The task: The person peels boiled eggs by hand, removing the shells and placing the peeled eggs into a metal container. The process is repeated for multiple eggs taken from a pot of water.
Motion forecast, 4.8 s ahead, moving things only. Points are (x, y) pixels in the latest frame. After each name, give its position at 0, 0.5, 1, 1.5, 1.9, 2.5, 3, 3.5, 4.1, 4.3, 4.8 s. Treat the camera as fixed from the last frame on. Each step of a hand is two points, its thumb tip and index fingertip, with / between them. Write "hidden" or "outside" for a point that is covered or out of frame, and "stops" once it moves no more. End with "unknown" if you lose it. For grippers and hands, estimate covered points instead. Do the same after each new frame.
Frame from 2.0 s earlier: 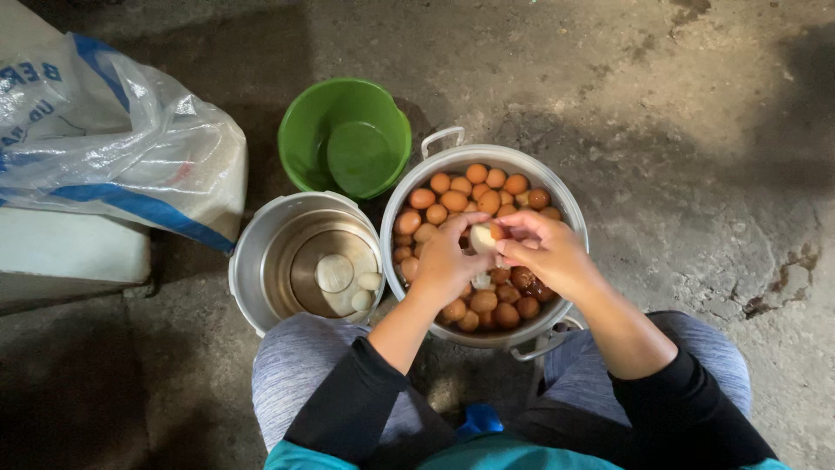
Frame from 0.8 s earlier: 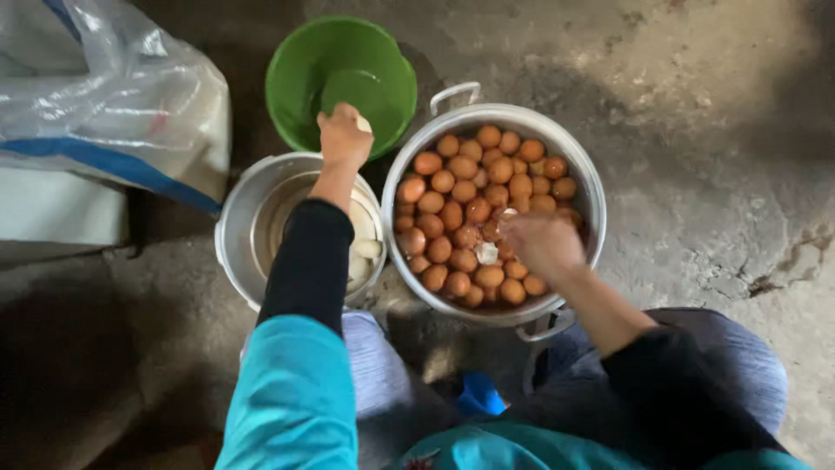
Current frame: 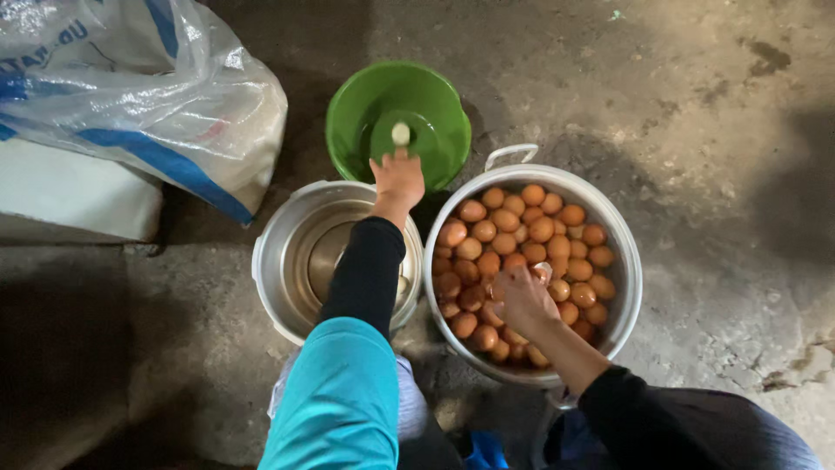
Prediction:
boiled egg: hidden (533, 305) (524, 302) (504, 305) (481, 342) (489, 327) (575, 283) (572, 291) (567, 297) stops
green plastic bowl: (398, 128) (408, 142) (421, 146) stops
small metal pot: (337, 264) (337, 264) (354, 268) (330, 254) (323, 267) stops
left hand: (413, 172)/(413, 165) (418, 204)/(413, 205) (286, 211)/(274, 210) (271, 182)/(257, 170) (400, 166)/(378, 125) (543, 300)/(546, 257) (586, 324)/(580, 271) (576, 317)/(582, 268) (568, 322)/(580, 275) (575, 324)/(575, 270) (575, 328)/(574, 275)
right hand: (497, 310)/(500, 283) (530, 316)/(543, 289) (519, 312)/(523, 287) (506, 303)/(506, 288) (474, 346)/(486, 321) (488, 337)/(501, 314) (605, 269)/(583, 269) (587, 305)/(595, 290) (580, 321)/(586, 309) (591, 313)/(601, 300) (581, 326)/(591, 307)

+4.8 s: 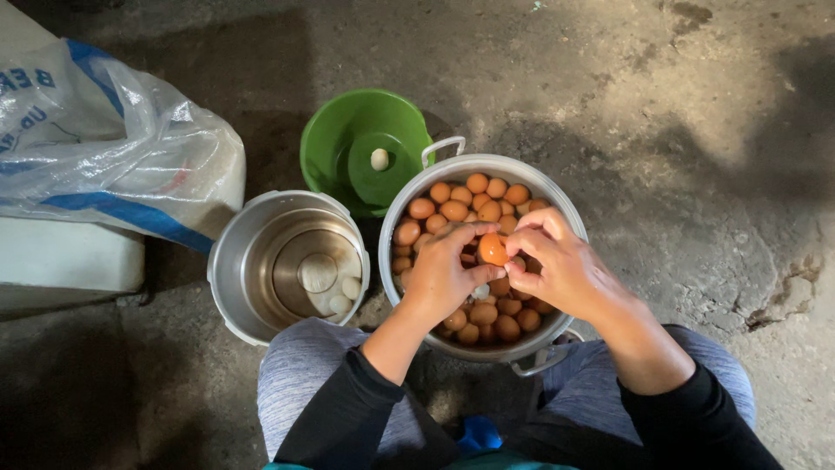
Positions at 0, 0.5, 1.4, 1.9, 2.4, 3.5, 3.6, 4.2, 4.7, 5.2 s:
left hand: (504, 272)/(493, 225) (507, 271)/(494, 218) (505, 259)/(492, 206) (502, 263)/(489, 202) (501, 263)/(487, 201) (504, 260)/(491, 205) (503, 262)/(492, 206) (509, 271)/(501, 217) (503, 266)/(500, 208) (506, 264)/(494, 210)
right hand: (512, 271)/(515, 251) (512, 248)/(515, 227) (511, 243)/(504, 220) (512, 242)/(505, 217) (507, 246)/(504, 217) (513, 240)/(517, 228) (515, 240)/(518, 232) (525, 239)/(532, 235) (529, 229)/(517, 215) (519, 232)/(520, 216)

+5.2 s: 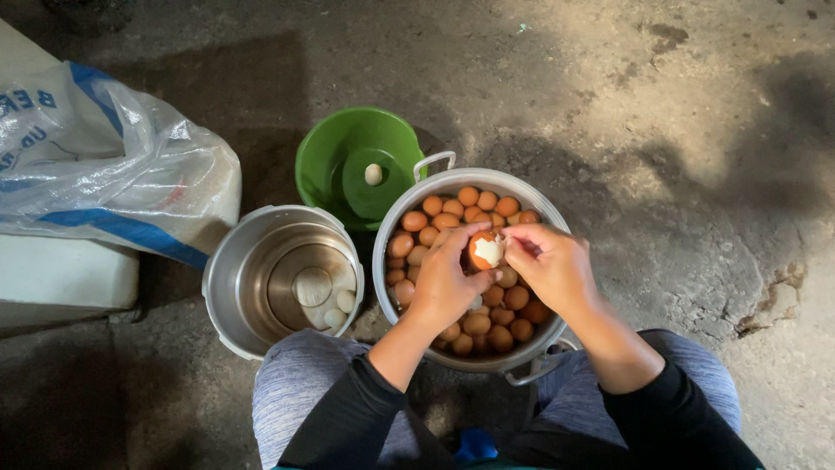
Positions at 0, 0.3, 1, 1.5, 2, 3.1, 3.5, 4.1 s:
left hand: (498, 275)/(485, 222) (495, 276)/(483, 221) (503, 285)/(494, 232) (502, 274)/(479, 223) (495, 264)/(484, 215) (489, 260)/(481, 217) (500, 272)/(480, 225) (499, 270)/(487, 231)
right hand: (510, 244)/(511, 228) (516, 245)/(510, 226) (519, 227)/(525, 219) (500, 258)/(495, 232) (502, 257)/(497, 229) (503, 249)/(494, 224) (498, 253)/(499, 219) (511, 242)/(505, 221)

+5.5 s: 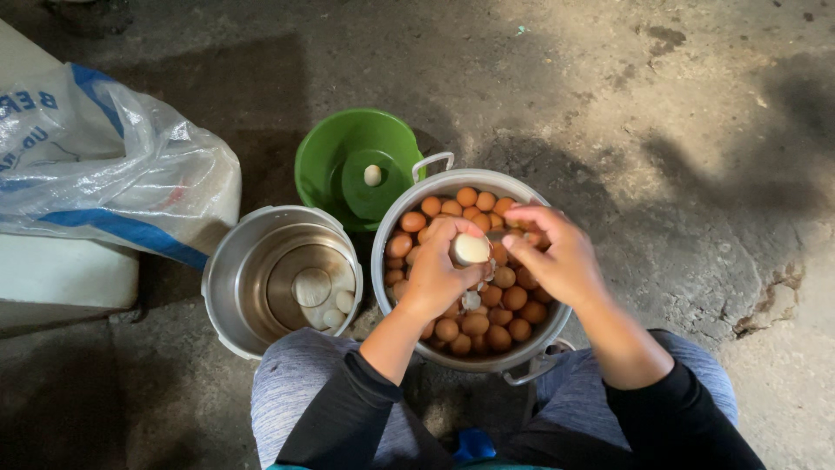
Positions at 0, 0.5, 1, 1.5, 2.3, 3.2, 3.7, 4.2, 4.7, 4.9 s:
boiled egg: hidden hidden hidden hidden (468, 324) (475, 263) (477, 247) stops
left hand: (487, 268)/(475, 236) (484, 268)/(479, 235) (468, 271)/(454, 251) (429, 282)/(430, 272) (431, 255)/(420, 236) (473, 286)/(458, 245) (484, 269)/(477, 224) (482, 272)/(474, 230) stops
right hand: (509, 243)/(512, 217) (499, 253)/(494, 236) (527, 246)/(518, 232) (499, 274)/(505, 258) (471, 331)/(475, 285) (489, 255)/(485, 253) (492, 264)/(492, 242) (492, 271)/(494, 256) stops

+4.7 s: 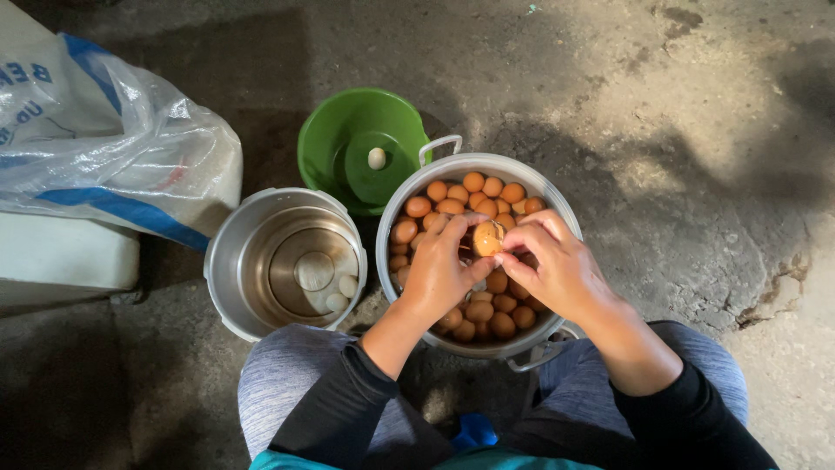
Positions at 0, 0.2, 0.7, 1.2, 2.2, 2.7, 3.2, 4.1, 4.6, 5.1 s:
right hand: (499, 259)/(505, 240) (499, 259)/(505, 238) (503, 260)/(512, 239) (506, 259)/(512, 246) (508, 246)/(513, 225) (514, 244)/(513, 222) (519, 237)/(515, 222) (510, 244)/(510, 219) (524, 228)/(520, 215) (509, 249)/(511, 237)

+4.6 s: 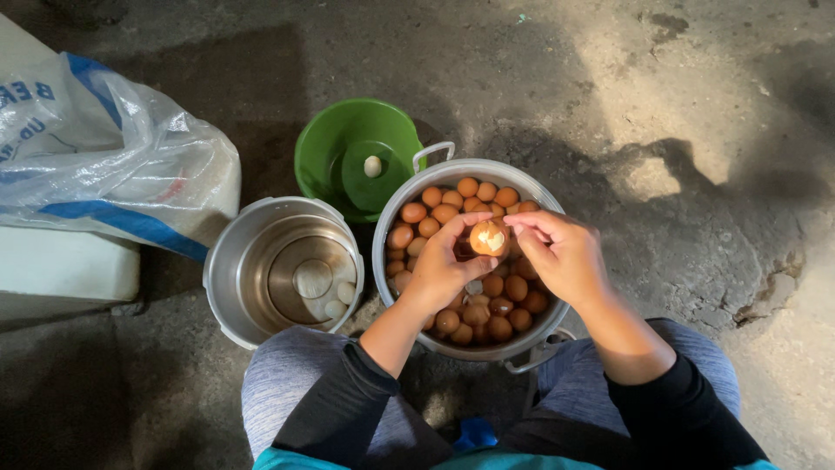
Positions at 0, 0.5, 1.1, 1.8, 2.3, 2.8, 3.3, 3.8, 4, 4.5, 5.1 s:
left hand: (497, 263)/(491, 216) (499, 263)/(489, 222) (499, 264)/(492, 230) (501, 269)/(490, 233) (501, 268)/(491, 233) (499, 265)/(492, 232) (497, 259)/(493, 229) (496, 256)/(491, 228) (495, 256)/(491, 228) (498, 255)/(495, 230) (513, 277)/(496, 230)
right hand: (518, 230)/(514, 218) (504, 251)/(505, 239) (508, 265)/(504, 251) (509, 270)/(504, 254) (510, 270)/(505, 254) (509, 269)/(504, 251) (509, 261)/(512, 247) (508, 257)/(515, 242) (513, 252)/(518, 238) (510, 254)/(511, 230) (516, 254)/(509, 235)

